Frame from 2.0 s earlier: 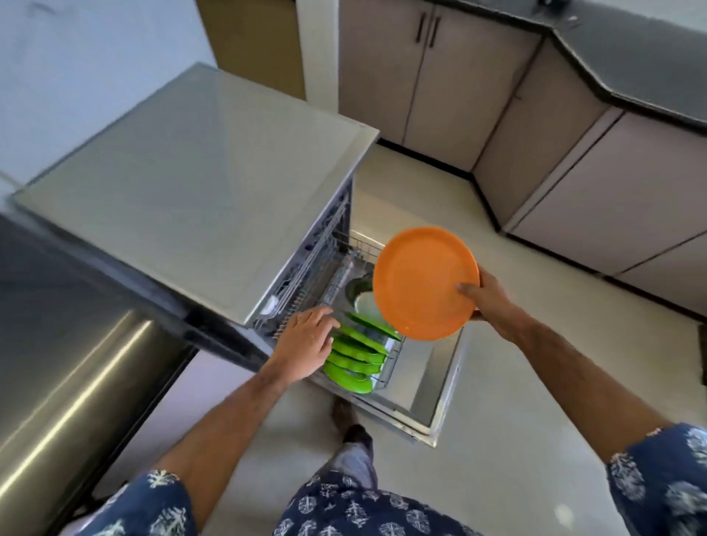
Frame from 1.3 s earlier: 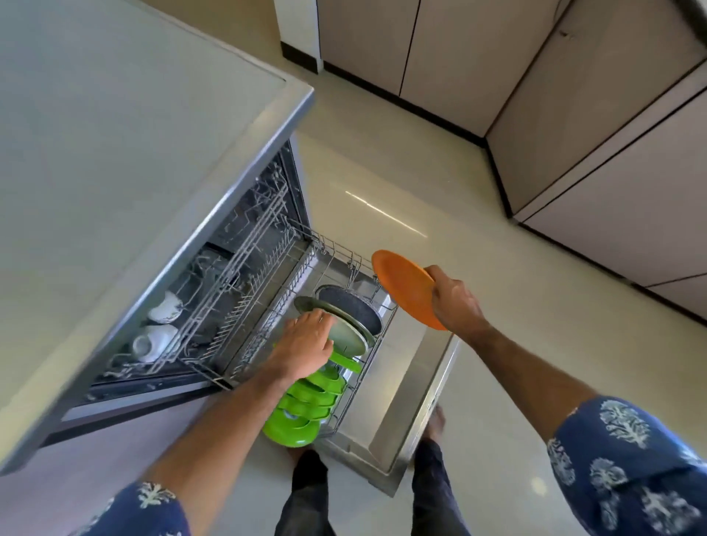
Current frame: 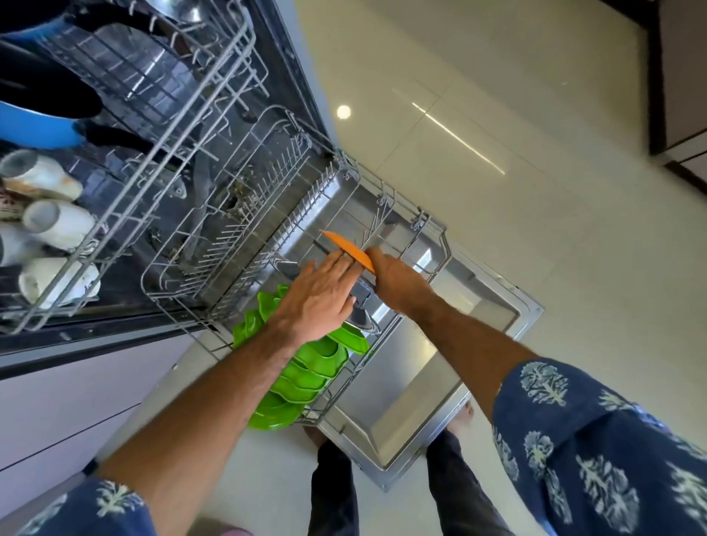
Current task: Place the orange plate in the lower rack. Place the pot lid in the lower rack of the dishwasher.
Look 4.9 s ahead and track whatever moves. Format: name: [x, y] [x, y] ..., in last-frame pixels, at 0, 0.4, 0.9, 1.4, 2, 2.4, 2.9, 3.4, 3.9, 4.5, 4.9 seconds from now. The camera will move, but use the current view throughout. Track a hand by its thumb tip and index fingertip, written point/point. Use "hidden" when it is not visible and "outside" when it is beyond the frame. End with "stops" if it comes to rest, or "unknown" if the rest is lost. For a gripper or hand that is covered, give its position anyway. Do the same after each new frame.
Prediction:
orange plate: [351, 251] [369, 250] stops
left hand: [353, 296]/[356, 264] [339, 298]/[338, 265] [188, 515]/[166, 422] unknown
right hand: [369, 274]/[370, 259] [399, 287]/[395, 260] [275, 461]/[230, 369] unknown

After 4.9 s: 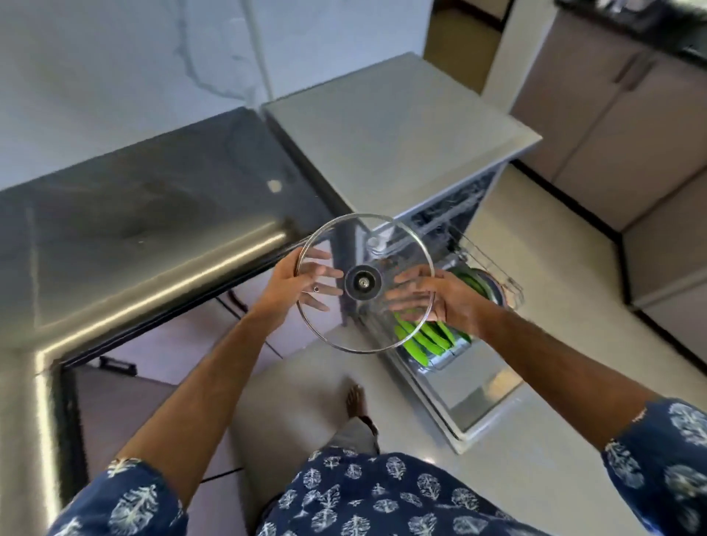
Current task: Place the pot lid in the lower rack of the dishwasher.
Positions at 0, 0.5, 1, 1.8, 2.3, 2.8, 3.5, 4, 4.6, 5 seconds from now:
large glass pot lid: [365, 283] [487, 294] [546, 280] [529, 265] [507, 271] [496, 274] [502, 277] stops
left hand: [320, 272]/[327, 261] [468, 275]/[475, 270] [491, 266]/[489, 264] [504, 285]/[498, 275] [500, 287]/[490, 284] [500, 281]/[490, 278] [519, 281]/[504, 266] [482, 338]/[450, 316] outside outside
right hand: [407, 292]/[396, 283] [508, 305]/[494, 290] [564, 286]/[556, 280] [539, 269]/[530, 264] [519, 275]/[510, 269] [510, 289]/[502, 276] [542, 278]/[531, 259] [505, 304]/[477, 272] outside outside

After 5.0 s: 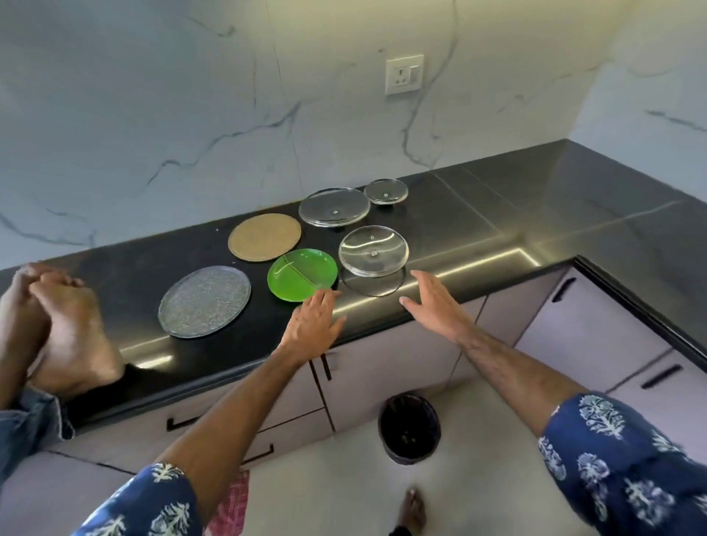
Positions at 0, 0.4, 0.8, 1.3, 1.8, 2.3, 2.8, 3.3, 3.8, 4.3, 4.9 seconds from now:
medium glass pot lid: [373, 251] [375, 245] [375, 248] [472, 277] outside outside outside outside outside outside outside
left hand: [344, 317]/[337, 293] [357, 262]/[347, 254] [349, 253]/[340, 249] [457, 255]/[456, 258] outside outside outside outside outside outside outside
right hand: [402, 299]/[414, 272] [399, 250]/[410, 249] [394, 259]/[398, 247] [499, 307]/[499, 283] outside outside outside outside outside stops

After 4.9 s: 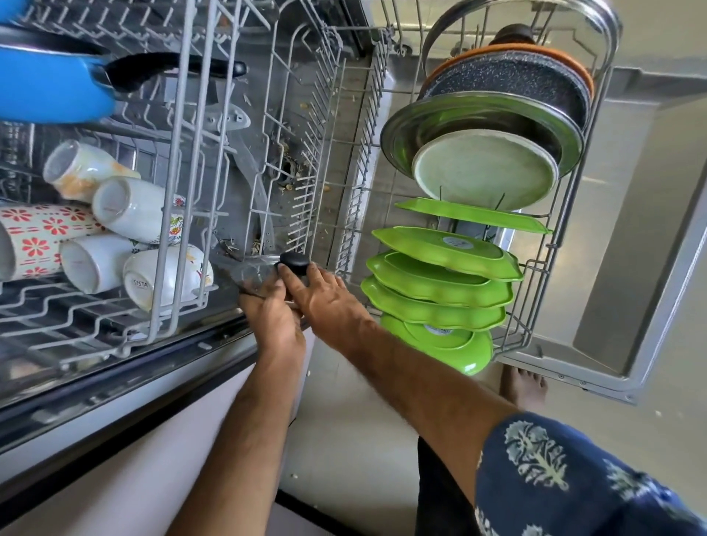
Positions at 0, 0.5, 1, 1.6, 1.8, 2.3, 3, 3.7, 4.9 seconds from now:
medium glass pot lid: [278, 280] [293, 281] [299, 288] [291, 286] [287, 285] [290, 288] [300, 287] stops
left hand: [280, 281]/[266, 276] [306, 298]/[282, 291] [316, 310]/[285, 304] [299, 305]/[263, 296] [287, 293]/[245, 295] [289, 297]/[238, 298] [314, 392]/[280, 355] unknown
right hand: [312, 304]/[286, 258] [331, 295]/[301, 266] [341, 300]/[304, 275] [331, 300]/[290, 267] [317, 293]/[288, 264] [337, 302]/[289, 272] [380, 377]/[331, 321] unknown

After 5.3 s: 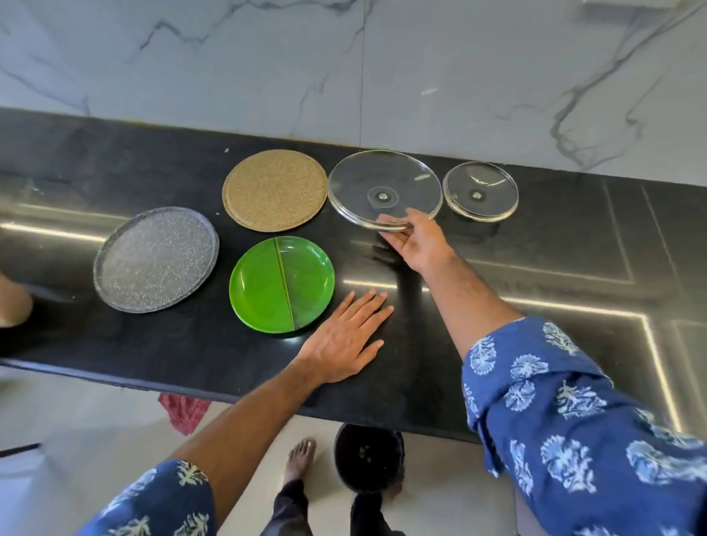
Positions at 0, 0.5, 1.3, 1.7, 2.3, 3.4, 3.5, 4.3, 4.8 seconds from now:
large glass pot lid: [384, 191] [425, 311] outside outside outside outside outside outside outside
left hand: [380, 339]/[387, 305] [372, 330]/[387, 312] outside outside outside outside outside outside outside
right hand: [403, 217]/[402, 210] [456, 372]/[457, 338] outside outside outside outside outside outside outside

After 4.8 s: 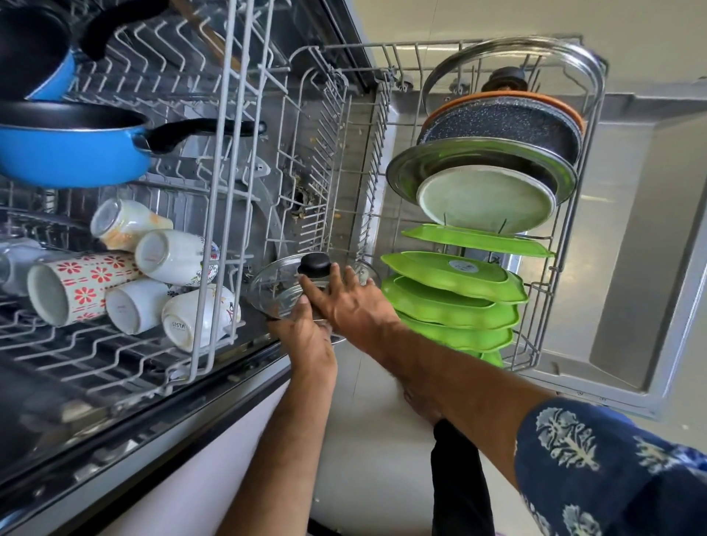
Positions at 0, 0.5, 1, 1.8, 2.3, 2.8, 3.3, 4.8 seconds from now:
left hand: [309, 298]/[290, 289] [315, 290]/[270, 287] [287, 284]/[259, 294] [305, 299]/[274, 293] [354, 384]/[319, 348] outside unknown
right hand: [337, 305]/[305, 267] [341, 296]/[316, 256] [328, 292]/[304, 257] [342, 295]/[308, 259] [375, 355]/[338, 304] outside unknown

